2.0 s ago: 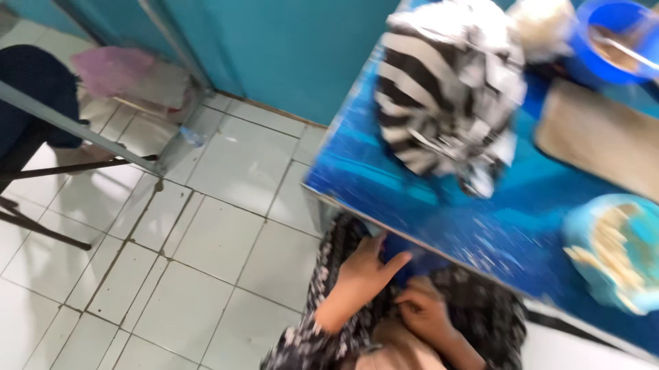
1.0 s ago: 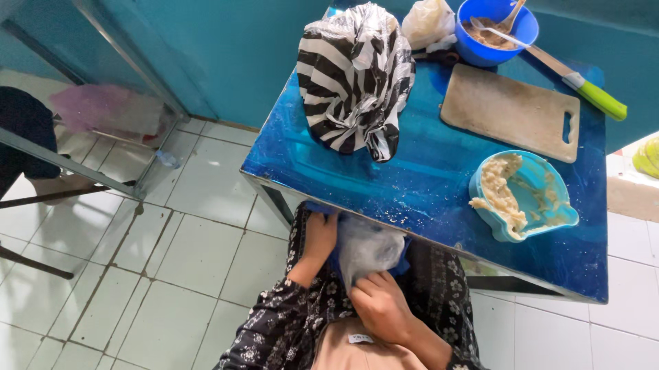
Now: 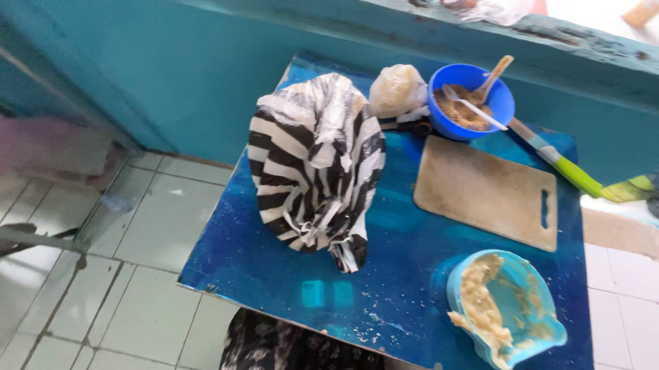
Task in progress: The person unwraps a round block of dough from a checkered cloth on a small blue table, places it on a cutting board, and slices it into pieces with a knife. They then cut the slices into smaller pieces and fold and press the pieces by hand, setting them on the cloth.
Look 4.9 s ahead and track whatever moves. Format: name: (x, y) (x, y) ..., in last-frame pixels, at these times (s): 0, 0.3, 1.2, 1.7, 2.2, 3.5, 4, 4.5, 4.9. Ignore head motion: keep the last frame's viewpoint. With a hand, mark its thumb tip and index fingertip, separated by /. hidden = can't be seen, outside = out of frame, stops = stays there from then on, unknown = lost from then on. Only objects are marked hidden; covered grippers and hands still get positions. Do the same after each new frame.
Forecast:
clear plastic bag: (427, 369) outside (482, 352) (472, 337) (451, 306) (433, 334) (364, 233) (393, 232) outside
left hand: (312, 243)/(298, 237) (278, 277)/(260, 272) (254, 262)/(238, 262) (252, 307)/(238, 307) (408, 310)/(387, 227) (370, 304)/(377, 283) (315, 269)/(316, 255) (279, 284)/(274, 189) (558, 294)/(567, 286)

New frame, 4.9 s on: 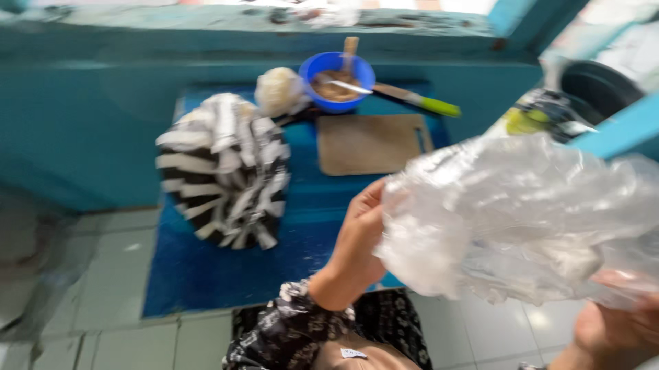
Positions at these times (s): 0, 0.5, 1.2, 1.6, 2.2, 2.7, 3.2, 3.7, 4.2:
clear plastic bag: (520, 221) (621, 277) (627, 330) (566, 313) outside (578, 329) outside (523, 365) (517, 351)
left hand: (405, 198)/(414, 191) (571, 269)/(554, 273) (598, 358)/(595, 308) (577, 323)/(574, 321) (524, 317)/(528, 323) (548, 296)/(546, 314) (521, 318)/(521, 326) (495, 315)/(499, 292) (480, 304)/(481, 298)
right hand: (592, 280)/(615, 289) (612, 320)/(622, 307) outside (552, 343)/(576, 332) outside (544, 354)/(550, 342) (571, 346)/(571, 320) outside/(536, 357) outside

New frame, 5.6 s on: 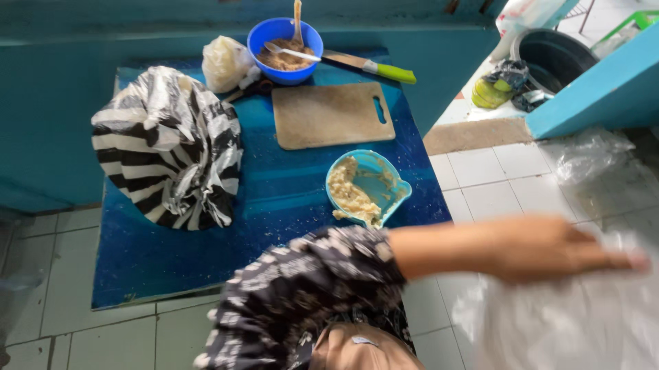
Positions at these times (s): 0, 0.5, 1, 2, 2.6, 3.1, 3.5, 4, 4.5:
clear plastic bag: (561, 313) outside (398, 9) (391, 57) (398, 57) (386, 70) (414, 64) (395, 78) (376, 61)
green-handled knife: (368, 66) (371, 71) (448, 101) (463, 40) (417, 142) (370, 131) stops
left hand: (602, 255)/(607, 265) outside (346, 5)/(354, 11) (364, 54)/(364, 57) (371, 58)/(375, 55) (369, 84)/(369, 88) (376, 84)/(376, 83) (387, 82)/(388, 73) (363, 73)/(354, 61)

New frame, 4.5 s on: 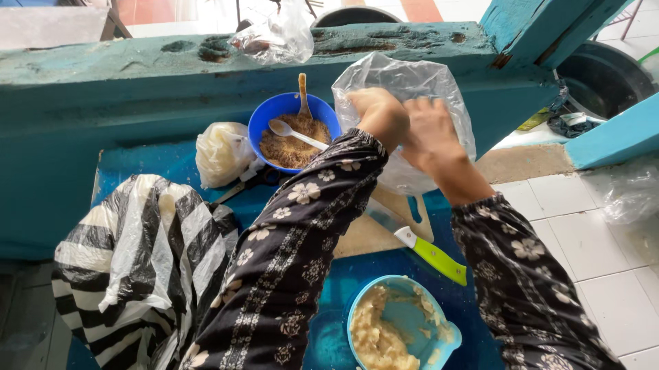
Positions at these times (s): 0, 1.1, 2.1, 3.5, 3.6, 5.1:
clear plastic bag: (404, 118) (410, 145) stops
black-and-white striped bag: (139, 267) (139, 267) (186, 291) (182, 280) (181, 280) (171, 289)
light blue bowl of mashed filling: (402, 327) (402, 327) (412, 300) (405, 317) (403, 315) (376, 353)
left hand: (387, 127)/(376, 111) (160, 332)/(131, 277) outside outside/(226, 368) outside/(227, 366) outside/(187, 366)
right hand: (403, 145)/(405, 116) (351, 152)/(359, 149) (456, 277)/(451, 264) outside/(393, 359) outside/(393, 359) (416, 342)/(393, 317)

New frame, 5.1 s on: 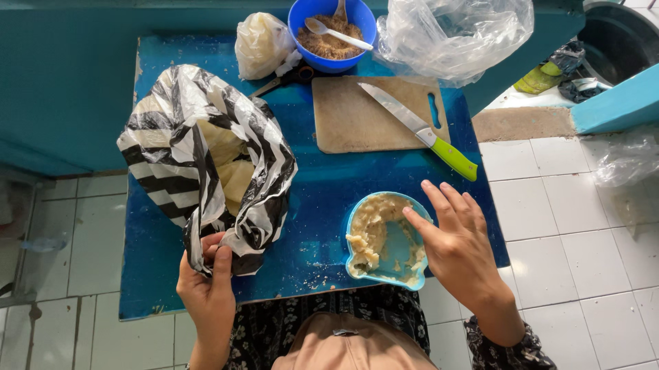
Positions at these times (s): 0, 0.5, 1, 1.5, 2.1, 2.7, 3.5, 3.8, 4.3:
green-handled knife: (423, 134) (423, 134) (423, 134) (423, 134) (423, 134) (423, 134) (422, 130) (424, 126) (433, 157)
light blue bowl of mashed filling: (388, 239) (391, 239) (387, 228) (380, 229) (378, 228) (372, 218) (373, 213) (371, 216) (344, 215)
beige cutting board: (380, 114) (380, 114) (380, 114) (380, 114) (380, 114) (380, 114) (380, 114) (377, 111) (376, 131)
left hand: (224, 247)/(221, 237) (226, 249)/(224, 237) (226, 247)/(222, 235) (226, 250)/(221, 237) (229, 246)/(224, 233) (237, 276)/(197, 296) (336, 205)/(327, 201) (333, 207)/(322, 211) (306, 213)/(293, 218)
right hand: (425, 233)/(406, 210) (398, 198)/(390, 189) (433, 238)/(432, 239) (436, 262)/(412, 239) (421, 267)/(412, 251) (417, 245)/(433, 199) (435, 151)/(434, 115) (421, 136)/(437, 99) (433, 172)/(439, 141)

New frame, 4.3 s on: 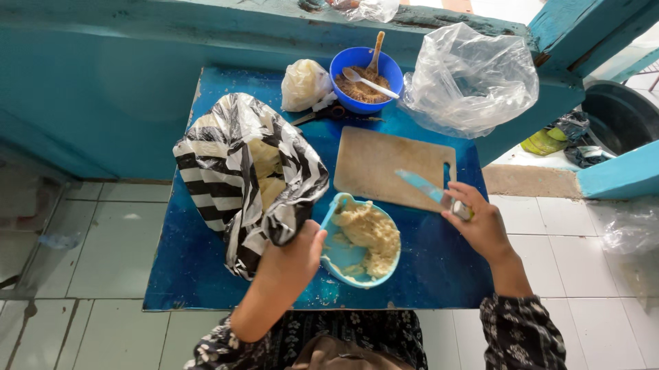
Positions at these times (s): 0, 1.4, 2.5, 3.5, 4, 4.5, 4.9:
green-handled knife: (445, 199) (507, 204) (449, 172) (441, 202) stops
black-and-white striped bag: (249, 180) (249, 180) (249, 180) (239, 173) (235, 164) (255, 170) (255, 171)
light blue bowl of mashed filling: (359, 242) (385, 147) stops
beige cutting board: (395, 170) (382, 239) (383, 238) (353, 238) stops
thin yellow dough sheet: (271, 190) (271, 190) (271, 190) (271, 190) (271, 190) (255, 200) (281, 205)
left hand: (325, 235)/(312, 239) (360, 278)/(355, 245) (371, 284)/(362, 250) (171, 187)/(189, 174) (247, 226)/(244, 212) (267, 210)/(252, 193) (270, 227)/(264, 214)
right hand: (443, 214)/(451, 186) (486, 218)/(490, 206) (442, 192)/(460, 165) (320, 200)/(317, 186) (309, 271)/(285, 258) (282, 223)/(273, 202) (326, 182)/(328, 174)

